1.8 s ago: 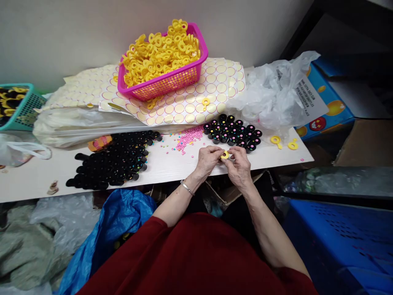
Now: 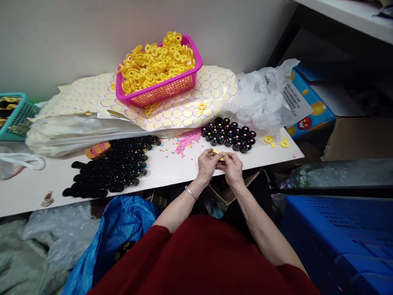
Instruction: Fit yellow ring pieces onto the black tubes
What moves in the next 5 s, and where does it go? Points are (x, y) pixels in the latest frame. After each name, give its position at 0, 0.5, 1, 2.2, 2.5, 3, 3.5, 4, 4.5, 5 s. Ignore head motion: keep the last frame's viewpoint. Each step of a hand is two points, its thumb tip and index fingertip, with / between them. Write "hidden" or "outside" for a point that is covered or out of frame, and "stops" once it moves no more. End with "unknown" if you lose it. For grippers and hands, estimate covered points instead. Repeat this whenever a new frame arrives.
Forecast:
yellow ring piece: (221, 156) (230, 171) (232, 181) (226, 187) hidden hidden hidden hidden hidden hidden
black tube: (221, 160) (224, 172) (226, 181) hidden hidden hidden hidden hidden hidden hidden
yellow ring piece: (269, 140) (269, 140) (269, 140) (269, 140) (269, 140) (268, 140) (225, 160) (222, 155) stops
black tube: (214, 141) (214, 141) (214, 141) (214, 141) (213, 140) (218, 152) (222, 155) (220, 158) stops
left hand: (223, 153)/(217, 150) (234, 181)/(231, 168) (232, 190)/(238, 175) (216, 151)/(214, 148) (216, 142)/(212, 145) (220, 156)/(216, 159) (226, 154)/(224, 159) (224, 149)/(222, 154) stops
right hand: (224, 153)/(224, 156) (240, 162)/(231, 169) (241, 167)/(229, 174) (227, 187)/(226, 184) (235, 183)/(235, 184) (270, 146)/(268, 145) (226, 163)/(225, 160) (221, 158)/(220, 156) (221, 155)/(223, 155) (224, 147)/(220, 152)

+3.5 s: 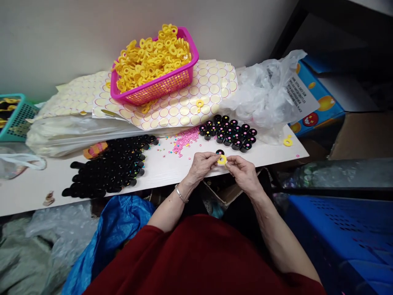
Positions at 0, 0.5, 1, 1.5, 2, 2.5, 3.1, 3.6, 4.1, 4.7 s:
yellow ring piece: (222, 160) (220, 155) (222, 153) (221, 156) (220, 156) (220, 156) (228, 162) (237, 176) (237, 176) (237, 180)
black tube: (219, 154) (217, 157) (219, 155) (219, 158) (218, 158) (219, 159) (222, 164) (233, 177) (232, 177) hidden
left hand: (223, 154)/(221, 158) (221, 149)/(220, 153) (220, 146)/(220, 155) (221, 147)/(221, 153) (220, 148)/(220, 151) (220, 146)/(220, 151) (233, 168)/(228, 161) (238, 177)/(235, 174) (238, 181)/(238, 172) (237, 183)/(236, 180)
right hand: (224, 164)/(223, 160) (218, 157)/(218, 155) (219, 154)/(222, 154) (222, 146)/(219, 151) (218, 146)/(220, 151) (217, 145)/(219, 150) (243, 167)/(230, 160) (236, 178)/(229, 165) (235, 186)/(228, 170) (232, 184)/(228, 171)

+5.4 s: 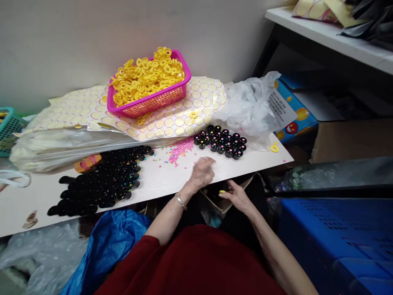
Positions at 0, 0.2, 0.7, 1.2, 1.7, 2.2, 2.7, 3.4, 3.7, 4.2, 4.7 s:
yellow ring piece: (274, 148) (274, 148) (272, 146) (218, 170) (218, 167) (207, 167) stops
black tube with yellow dot: (201, 145) (201, 145) (202, 149) (207, 169) stops
left hand: (210, 169)/(215, 164) (202, 147)/(199, 146) (204, 151)/(201, 153) (207, 171)/(207, 169) (210, 173)/(209, 169) (207, 173)/(208, 170) (208, 164)/(211, 167) (208, 164)/(210, 166) (207, 162)/(209, 166) (207, 162)/(209, 165) (213, 171)/(210, 164)
right hand: (219, 193)/(221, 184) (235, 179)/(235, 179) (272, 150)/(268, 146) (216, 172)/(216, 169) (217, 169)/(216, 165) (206, 170)/(206, 167) (210, 167)/(214, 160) (209, 162)/(213, 164) (208, 161)/(212, 164) stops

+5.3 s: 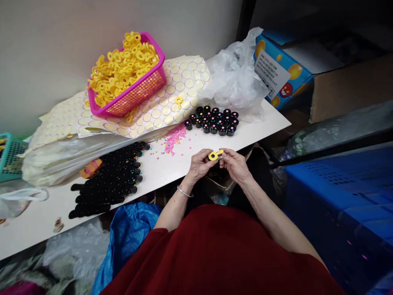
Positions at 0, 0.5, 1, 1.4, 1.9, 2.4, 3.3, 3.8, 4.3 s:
yellow ring piece: (214, 156) (205, 150) (206, 149) (206, 151) stops
black tube with yellow dot: (209, 158) (202, 152) (203, 151) (204, 154) stops
left hand: (218, 160)/(216, 152) (208, 156)/(207, 147) (204, 145)/(206, 149) (204, 147)/(206, 150) (203, 148)/(207, 149) (204, 147)/(207, 149) (210, 156)/(207, 150) (207, 156)/(208, 152) (210, 157)/(208, 153)
right hand: (223, 153)/(220, 151) (203, 151)/(202, 148) (203, 150)/(202, 148) (205, 154)/(204, 146) (205, 154)/(208, 144) (204, 144)/(206, 150) (206, 145)/(205, 148) (205, 151)/(203, 149) (206, 147)/(205, 150)

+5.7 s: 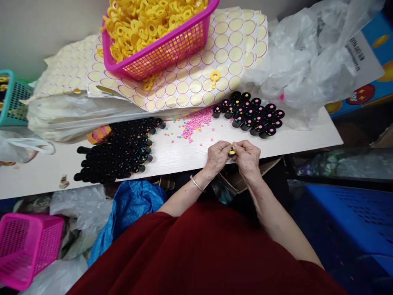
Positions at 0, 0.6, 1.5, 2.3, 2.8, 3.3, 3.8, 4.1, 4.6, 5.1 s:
yellow ring piece: (232, 152) (231, 150) (259, 144) stops
black tube with yellow dot: (231, 154) (229, 153) (231, 152) (254, 189) (271, 204) (285, 209) (304, 214) (307, 213) (302, 211) (304, 210)
left hand: (233, 145)/(233, 150) (244, 158)/(235, 152) (240, 159)/(235, 149) (262, 197)/(264, 184) (280, 213)/(281, 196) (289, 222)/(285, 198) (307, 227)/(303, 203) (310, 225)/(306, 204) (305, 223)/(299, 201) (306, 222)/(301, 201)
right hand: (233, 144)/(233, 149) (237, 151)/(240, 151) (253, 164)/(251, 165) (271, 182)/(256, 178) (300, 208)/(281, 196) outside outside outside outside outside/(390, 280)

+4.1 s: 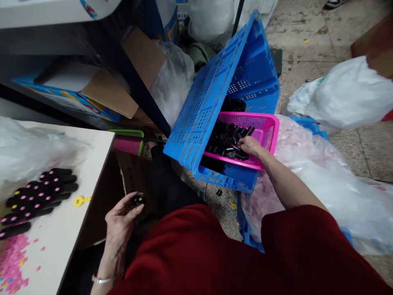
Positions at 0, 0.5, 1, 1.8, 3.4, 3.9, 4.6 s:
black tube with yellow dot: (138, 200) (141, 199) (142, 196) (144, 193) (149, 191) (145, 192) (71, 253)
pink basket of black parts: (241, 139) (241, 139) (241, 139) (241, 138) (246, 115) stops
left hand: (143, 206)/(136, 194) (145, 204)/(139, 194) (147, 201)/(140, 191) (148, 198)/(141, 188) (155, 194)/(147, 186) (152, 197)/(145, 188) (80, 257)/(78, 239)
right hand: (239, 147)/(238, 146) (245, 150)/(241, 147) (234, 141)/(233, 138) (265, 125)/(275, 116) (205, 151)/(203, 149) unknown

